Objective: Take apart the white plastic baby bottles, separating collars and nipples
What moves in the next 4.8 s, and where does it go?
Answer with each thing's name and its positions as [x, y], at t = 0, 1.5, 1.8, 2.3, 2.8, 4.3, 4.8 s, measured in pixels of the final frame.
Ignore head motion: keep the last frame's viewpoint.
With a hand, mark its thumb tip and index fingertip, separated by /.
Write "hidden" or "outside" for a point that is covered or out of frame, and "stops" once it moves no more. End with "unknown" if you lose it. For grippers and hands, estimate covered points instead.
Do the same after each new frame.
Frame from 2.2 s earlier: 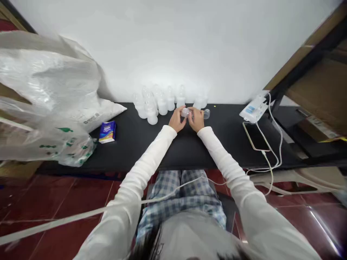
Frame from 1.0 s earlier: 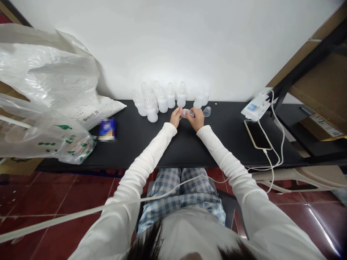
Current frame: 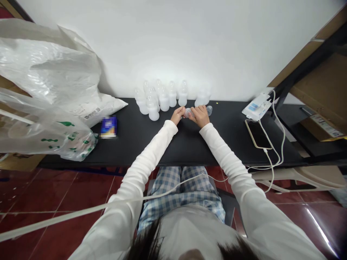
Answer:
clear bottle cap: [192, 113] [196, 111] [195, 113] [195, 114] [200, 111] [200, 105] [215, 102]
white bottle collar ring: [187, 113] [189, 112] [188, 114] [189, 114] [193, 111] [179, 110] [175, 108]
left hand: [187, 105]/[183, 114] [189, 112]/[187, 113] [189, 111]/[186, 114] [191, 112]/[187, 115] [193, 115]/[191, 114] [179, 104]/[177, 110] [171, 103]/[172, 108]
right hand: [187, 112]/[189, 113] [191, 107]/[193, 109] [189, 109]/[192, 112] [189, 112]/[191, 113] [197, 106]/[197, 109] [196, 108]/[198, 102] [211, 101]/[215, 98]

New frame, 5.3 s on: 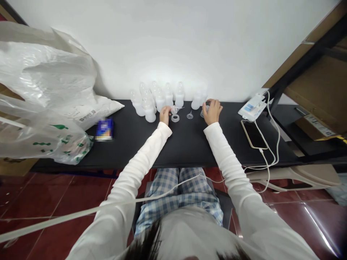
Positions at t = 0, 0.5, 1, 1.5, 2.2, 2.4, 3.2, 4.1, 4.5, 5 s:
white bottle collar ring: [174, 110] [180, 114] [183, 114] [181, 114] [166, 109] [168, 110] [174, 112] stops
clear silicone nipple: [179, 109] [185, 114] [187, 116] [185, 116] [185, 114] [188, 115] [191, 118] [191, 121] stops
white plastic baby bottle: [150, 114] [150, 114] [150, 114] [150, 114] [150, 114] [150, 114] [150, 114] [150, 109] [155, 106] [172, 113]
clear bottle cap: [147, 98] [147, 98] [147, 98] [147, 98] [147, 98] [147, 98] [147, 98] [147, 95] [156, 91] [190, 114]
white bottle collar ring: [149, 105] [149, 105] [149, 105] [149, 105] [149, 105] [149, 105] [149, 105] [149, 102] [155, 97] [184, 113]
left hand: [170, 105]/[171, 109] [181, 111]/[180, 114] [184, 113]/[185, 110] [182, 110]/[183, 113] [170, 105]/[168, 108] [173, 110]/[167, 106] [175, 114]/[173, 112] [157, 112]/[144, 101] [158, 109]/[150, 98] [179, 117]/[186, 112]
right hand: [202, 104]/[205, 103] [184, 117]/[184, 113] [184, 116]/[187, 115] [183, 117]/[186, 117] [186, 117]/[185, 116] [188, 118]/[188, 116] [192, 121]/[192, 119] [190, 115]/[190, 114] [186, 115]/[184, 117] [191, 114]/[188, 109]

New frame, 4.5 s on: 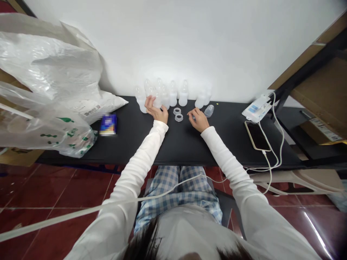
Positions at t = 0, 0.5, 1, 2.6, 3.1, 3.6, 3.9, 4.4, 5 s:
white plastic baby bottle: [158, 103] [175, 111] [184, 112] [180, 115] [175, 111] [179, 113] [176, 112] [173, 105] [184, 99]
clear bottle cap: [160, 88] [193, 112] [204, 112] [195, 115] [193, 113] [197, 114] [194, 113] [213, 107] [224, 110]
white bottle collar ring: [159, 95] [188, 112] [199, 112] [188, 115] [186, 111] [191, 114] [187, 112] [209, 103] [218, 108]
left hand: [162, 106]/[154, 95] [182, 115]/[189, 111] [187, 119]/[184, 104] [174, 107]/[177, 111] unknown
right hand: [189, 114]/[187, 116] [195, 113]/[192, 108] [209, 107]/[200, 112] [198, 111]/[196, 115] [188, 116]/[189, 109] [194, 111]/[193, 108] [188, 115]/[189, 110] [206, 105]/[213, 100] [226, 105]/[223, 108]

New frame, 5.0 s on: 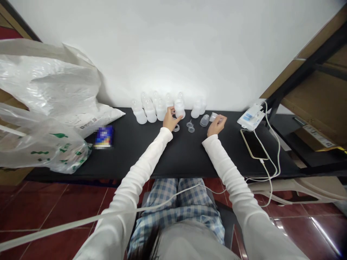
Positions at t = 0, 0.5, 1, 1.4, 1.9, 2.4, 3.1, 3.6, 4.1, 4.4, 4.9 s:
white plastic baby bottle: [179, 109] [192, 108] [194, 111] stops
clear bottle cap: [219, 119] [220, 119] [205, 119] [197, 124] [191, 126] [182, 125] [181, 125] [189, 118] [205, 115] [208, 117] [207, 117]
white bottle collar ring: [214, 117] [215, 117] [199, 119] [191, 124] [184, 125] [177, 124] [176, 125] [166, 121] [168, 122] stops
clear silicone nipple: hidden hidden hidden hidden [189, 125] hidden hidden [169, 121] [171, 122] stops
left hand: [182, 117]/[175, 109] [192, 115]/[189, 108] [193, 118]/[194, 118] [190, 123]/[186, 128] [183, 123]/[178, 126] [180, 116]/[174, 124] [176, 116]/[174, 123] [163, 115]/[160, 121] [165, 113]/[162, 122] stops
right hand: [221, 115]/[218, 117] [223, 114]/[219, 118] [203, 115]/[203, 116] [192, 120]/[195, 123] [183, 124]/[188, 125] [184, 127]/[176, 128] [184, 131]/[176, 132] [189, 124]/[184, 123] [203, 115]/[206, 107] [204, 116]/[210, 112] [205, 115]/[209, 111]

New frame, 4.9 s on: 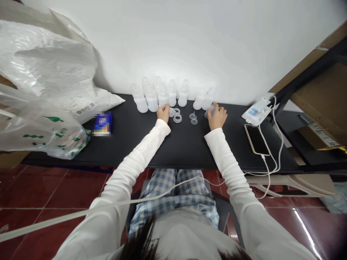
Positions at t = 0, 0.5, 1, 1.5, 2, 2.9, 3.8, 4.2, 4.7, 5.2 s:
white bottle collar ring: [171, 112] [181, 114] [184, 115] [181, 116] [168, 113] [167, 116] stops
clear silicone nipple: [174, 112] [185, 115] [188, 117] [185, 119] [204, 114] [200, 118] hidden hidden hidden hidden
white plastic baby bottle: [142, 105] [142, 105] [142, 105] [142, 105] [142, 105] [140, 102] [176, 111] [182, 117] [181, 118] [171, 114]
bottle top with collar, nipple and clear cap: [137, 92] [137, 92] [137, 92] [137, 92] [137, 92] [136, 91] [194, 111] [198, 118] [196, 118] [188, 115]
left hand: [169, 102]/[166, 112] [181, 103]/[177, 114] [189, 114]/[189, 112] [185, 112]/[183, 116] [172, 113]/[167, 109] [145, 105]/[128, 96] [176, 116]/[179, 112] [184, 124]/[187, 115] [184, 120]/[183, 113] [165, 106]/[168, 109]
right hand: [210, 108]/[214, 103] [184, 120]/[185, 113] [186, 120]/[187, 117] [186, 120]/[183, 119] [204, 116]/[204, 111] [203, 113]/[201, 113] [206, 111]/[199, 107] [205, 110]/[201, 117] [204, 109]/[200, 119] [187, 119]/[187, 113]

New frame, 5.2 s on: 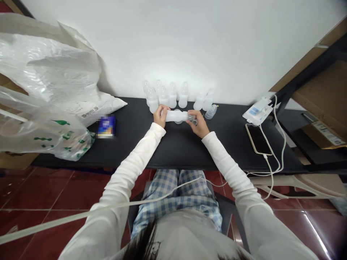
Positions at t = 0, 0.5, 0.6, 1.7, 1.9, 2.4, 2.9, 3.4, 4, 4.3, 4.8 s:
white plastic baby bottle: [172, 116] [172, 116] [172, 116] [173, 113] [172, 105] [187, 92] [191, 99] [197, 104] stops
bottle top with collar, nipple and clear cap: [188, 116] [188, 115] [189, 116] [196, 113] [206, 112] [214, 110] [214, 110] [213, 109] [200, 116] [196, 118] [190, 117]
left hand: [166, 108]/[169, 111] [165, 106]/[169, 111] [166, 107]/[169, 111] [162, 105]/[166, 109] [163, 101]/[167, 103] [185, 95]/[184, 95] [191, 110]/[188, 103] [192, 108]/[195, 105] [195, 118]/[192, 119] [193, 115]/[189, 120] [187, 112]/[182, 116]
right hand: [187, 120]/[187, 114] [196, 118]/[191, 116] [197, 118]/[193, 113] [197, 117]/[193, 116] [201, 113]/[202, 111] [208, 109]/[214, 107] [210, 108]/[216, 106] [207, 108]/[215, 106] [198, 114]/[199, 114] [194, 114]/[198, 119] [186, 121]/[188, 114]

